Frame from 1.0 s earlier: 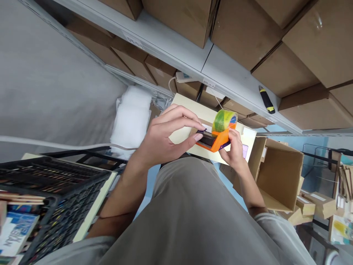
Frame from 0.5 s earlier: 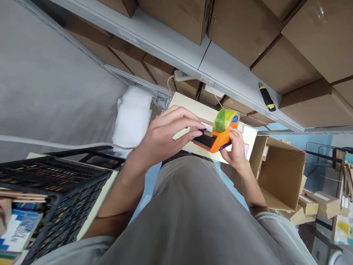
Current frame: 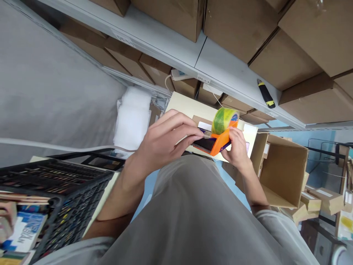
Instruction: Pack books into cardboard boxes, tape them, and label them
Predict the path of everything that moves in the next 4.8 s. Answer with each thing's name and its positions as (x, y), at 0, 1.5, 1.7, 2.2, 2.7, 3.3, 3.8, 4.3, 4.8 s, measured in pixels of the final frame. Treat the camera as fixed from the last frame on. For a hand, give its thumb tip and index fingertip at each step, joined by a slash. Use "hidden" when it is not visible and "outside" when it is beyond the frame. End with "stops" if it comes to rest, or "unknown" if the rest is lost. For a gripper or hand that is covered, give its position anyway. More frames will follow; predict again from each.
orange and blue tape dispenser with tape roll: (220, 135) (213, 135) (211, 132) (209, 131) (209, 132) (233, 142) (247, 149) (238, 146) (240, 146)
small flat cardboard box with white label: (205, 126) (205, 126) (205, 126) (205, 126) (205, 126) (205, 126) (205, 126) (212, 133) (211, 134)
left hand: (200, 135)/(201, 136) (183, 125)/(183, 126) (184, 126)/(185, 126) (191, 127)/(190, 127) (194, 126)/(193, 126) (197, 128)/(197, 129) (199, 130)/(198, 130) (191, 125)/(189, 123) (205, 125)/(194, 116)
right hand: (218, 142)/(219, 131) (213, 141)/(215, 139) (211, 138)/(215, 137) (209, 137)/(215, 136) (208, 138)/(214, 137) (232, 147)/(237, 148) (249, 154)/(252, 153) (238, 151)/(242, 151) (240, 150)/(244, 151)

